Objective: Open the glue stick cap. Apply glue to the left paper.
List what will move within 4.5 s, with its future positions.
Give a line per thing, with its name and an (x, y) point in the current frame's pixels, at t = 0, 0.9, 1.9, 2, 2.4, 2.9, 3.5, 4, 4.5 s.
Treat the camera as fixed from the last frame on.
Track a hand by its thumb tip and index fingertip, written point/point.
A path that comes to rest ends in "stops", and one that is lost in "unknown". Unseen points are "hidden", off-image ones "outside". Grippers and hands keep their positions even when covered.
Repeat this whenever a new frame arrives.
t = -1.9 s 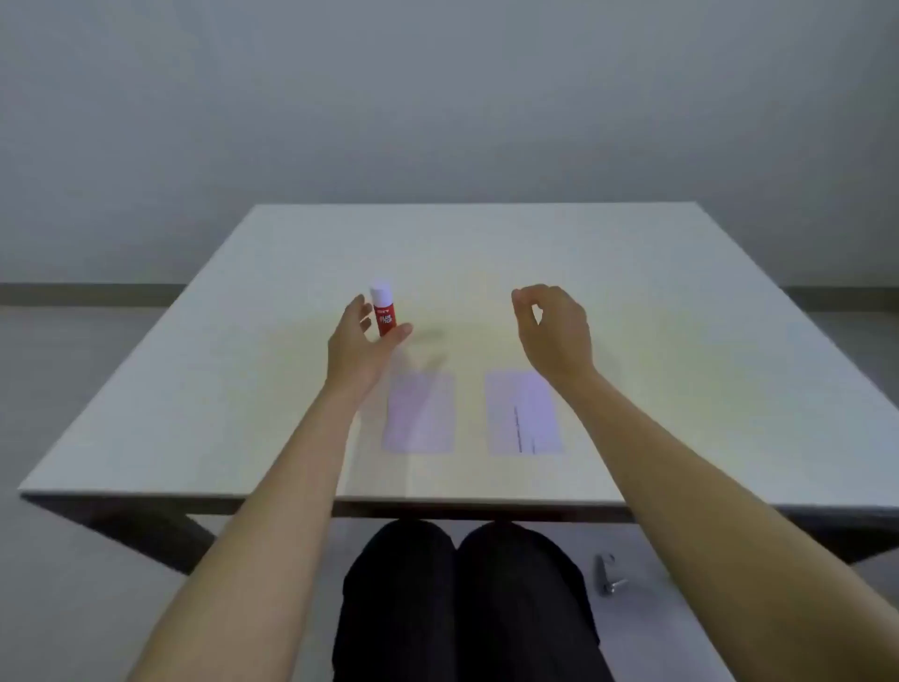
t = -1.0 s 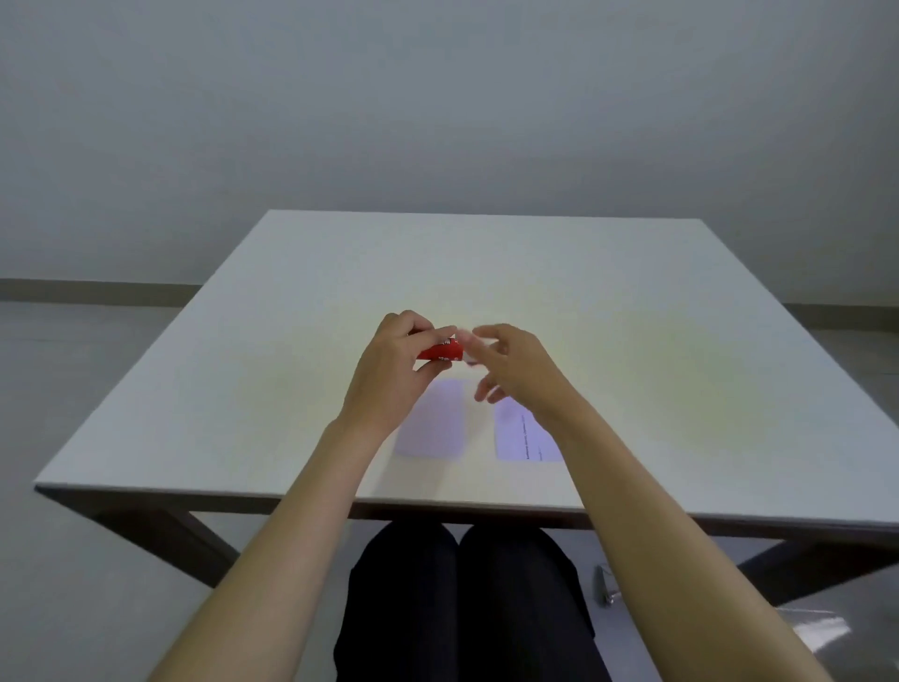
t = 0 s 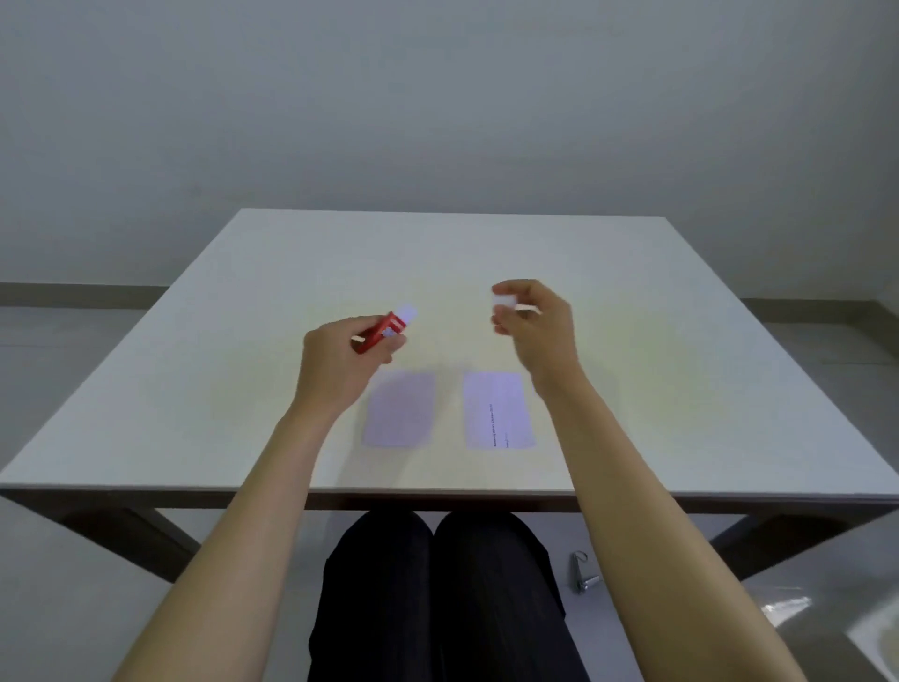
red glue stick: (381, 332) (384, 335) (405, 337) (409, 343) (405, 338) (414, 343) (460, 337) (413, 367) (421, 372)
white glue stick cap: (504, 302) (545, 346) stops
left hand: (399, 336)/(398, 324) (388, 327)/(383, 325) (404, 333)/(407, 328) (411, 335)/(414, 330) (410, 333)/(413, 328) (417, 338)/(420, 331) (368, 391)/(363, 349) (380, 429)/(381, 367) (379, 431)/(382, 369)
right hand: (500, 312)/(492, 294) (436, 345)/(438, 312) (430, 346)/(423, 347) (440, 344)/(421, 372) (438, 341)/(419, 367) (448, 345)/(426, 373) (474, 335)/(466, 337) (409, 371)/(406, 365) (420, 384)/(412, 371)

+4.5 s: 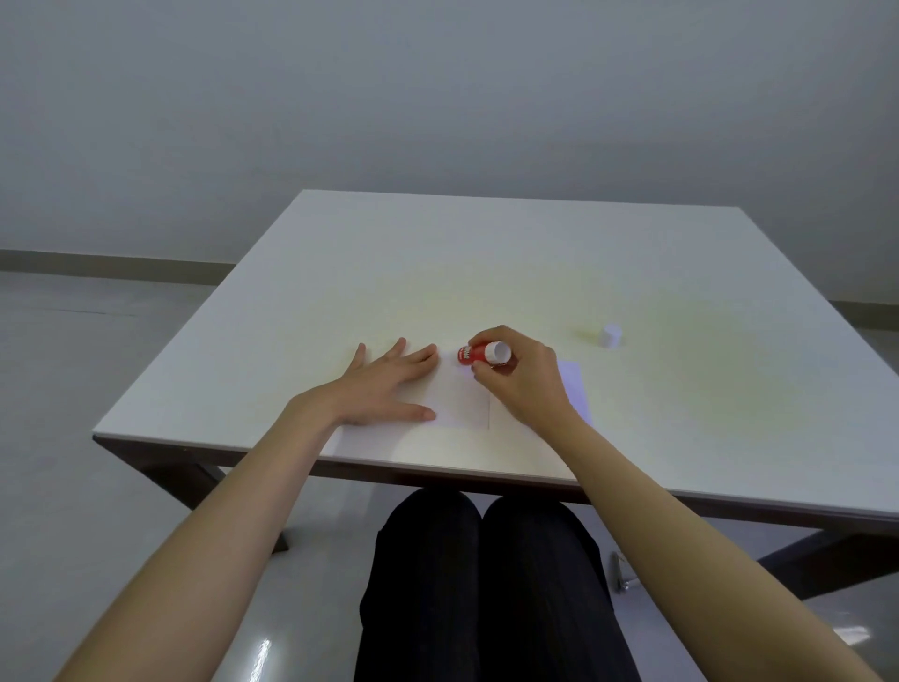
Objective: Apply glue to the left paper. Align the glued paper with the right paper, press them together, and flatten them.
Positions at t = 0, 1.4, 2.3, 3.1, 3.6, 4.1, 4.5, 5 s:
red glue stick: (480, 354) (527, 361) (489, 359) (468, 327) (402, 285) (399, 296) stops
plain white paper slip: (458, 392) (458, 392) (458, 392) (458, 392) (459, 387) (443, 405) (447, 402) (524, 342)
left hand: (434, 410)/(438, 350) (433, 411)/(437, 350) (437, 416)/(439, 350) (472, 323)/(480, 318) (402, 282)/(406, 293) (403, 293)/(401, 293) (405, 285)/(354, 255) (479, 352)/(487, 372)
right hand: (479, 366)/(472, 353) (523, 370)/(516, 358) (484, 364)/(482, 353) (476, 337)/(467, 334) (408, 428)/(431, 408) (416, 487)/(433, 484) (453, 423)/(462, 444) (565, 349)/(559, 345)

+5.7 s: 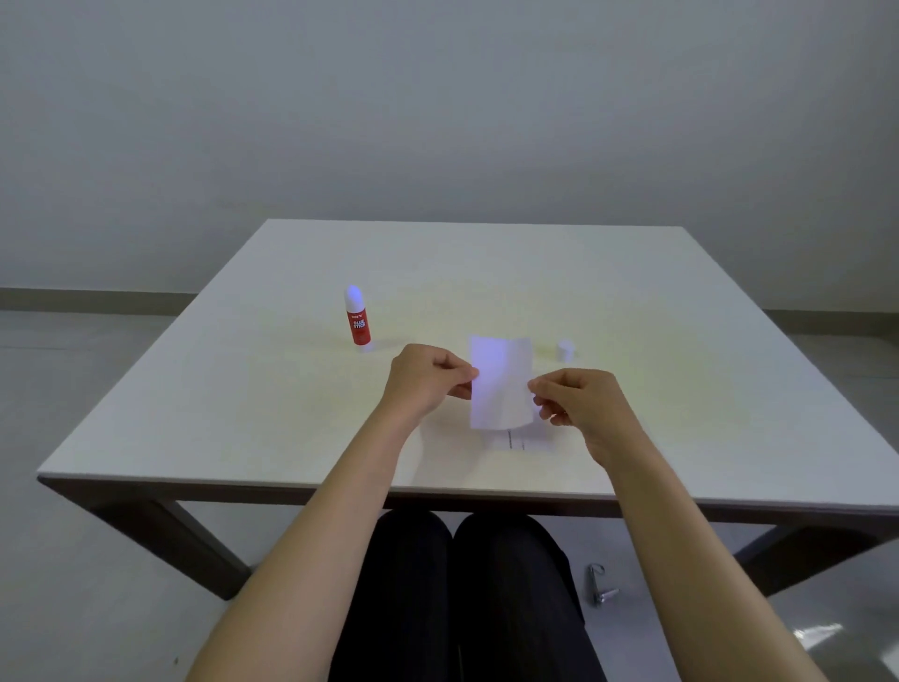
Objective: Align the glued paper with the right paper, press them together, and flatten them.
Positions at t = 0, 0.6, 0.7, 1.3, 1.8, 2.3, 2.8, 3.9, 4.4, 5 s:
plain white paper slip: (501, 382) (513, 406) (514, 406) (517, 408) (515, 409) (487, 407) (457, 409) stops
white paper slip with black lines: (517, 435) (517, 435) (517, 435) (517, 435) (517, 435) (496, 439) hidden hidden hidden hidden
left hand: (472, 375)/(473, 380) (478, 398)/(476, 405) (477, 399)/(475, 406) (474, 407)/(474, 416) (495, 406)/(496, 365) (472, 426)/(468, 370) (446, 432)/(443, 372) stops
right hand: (533, 388)/(532, 395) (553, 418)/(548, 425) (553, 418)/(548, 425) (559, 424)/(554, 428) (557, 421)/(559, 410) (542, 408)/(547, 405) (442, 420)/(463, 371) (449, 485)/(451, 413) (454, 455)/(477, 396) (437, 427)/(453, 377)

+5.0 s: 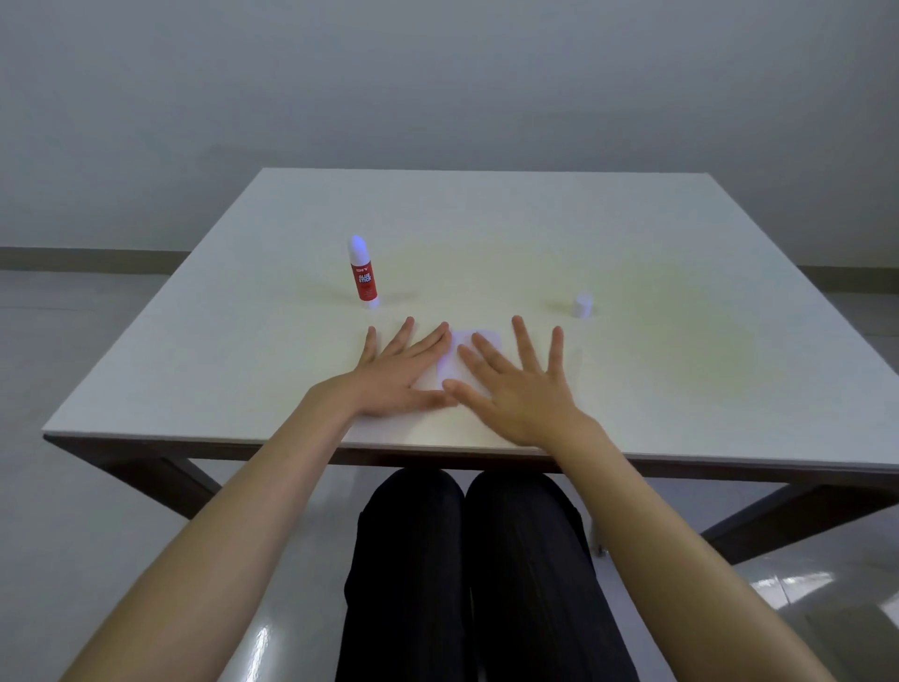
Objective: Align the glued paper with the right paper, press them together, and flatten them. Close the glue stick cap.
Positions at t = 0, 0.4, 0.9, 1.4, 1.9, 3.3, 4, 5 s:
red glue stick: (364, 274) (364, 274) (364, 274) (364, 274) (364, 274) (443, 235) (439, 247) (430, 277)
left hand: (458, 395)/(452, 328) (457, 397)/(451, 328) (459, 399)/(449, 329) (456, 398)/(448, 326) (372, 284)/(321, 262) (449, 220)/(458, 226) (447, 230)/(453, 228) (442, 262)/(441, 259)
right hand: (449, 385)/(464, 334) (448, 375)/(472, 324) (454, 383)/(480, 325) (477, 430)/(491, 361) (499, 403)/(512, 343) (466, 254)/(469, 262) (476, 250)/(442, 294) (544, 284)/(564, 244)

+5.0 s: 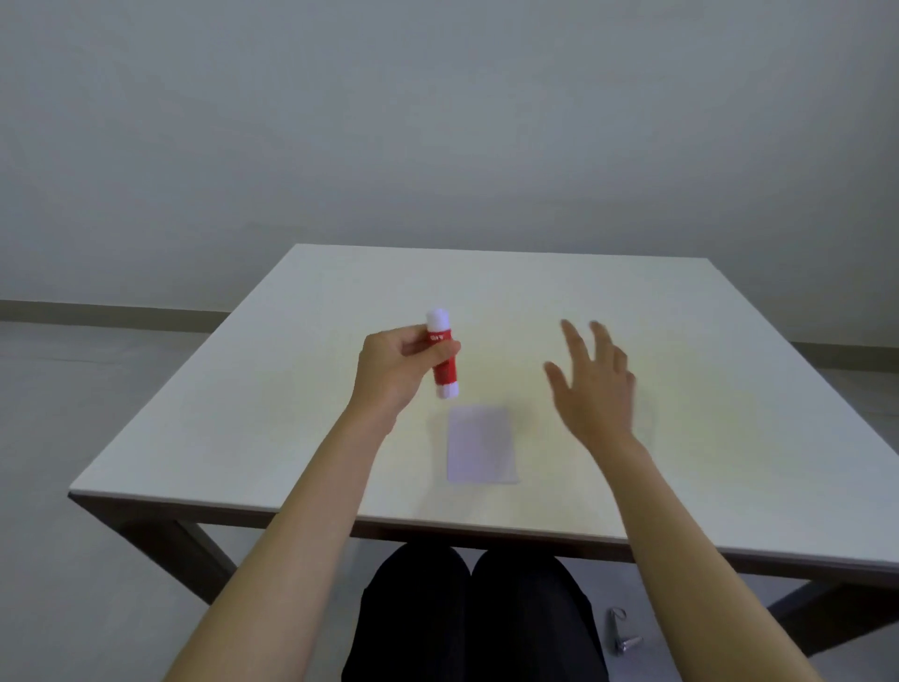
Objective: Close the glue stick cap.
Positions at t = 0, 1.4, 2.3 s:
red glue stick: (442, 354) (472, 391) (425, 325)
white glue stick cap: hidden (505, 392) (422, 297)
left hand: (455, 343)/(453, 340) (494, 402)/(493, 390) (435, 316)/(419, 314)
right hand: (550, 363)/(568, 325) (500, 371)/(512, 387) (545, 364)/(532, 401)

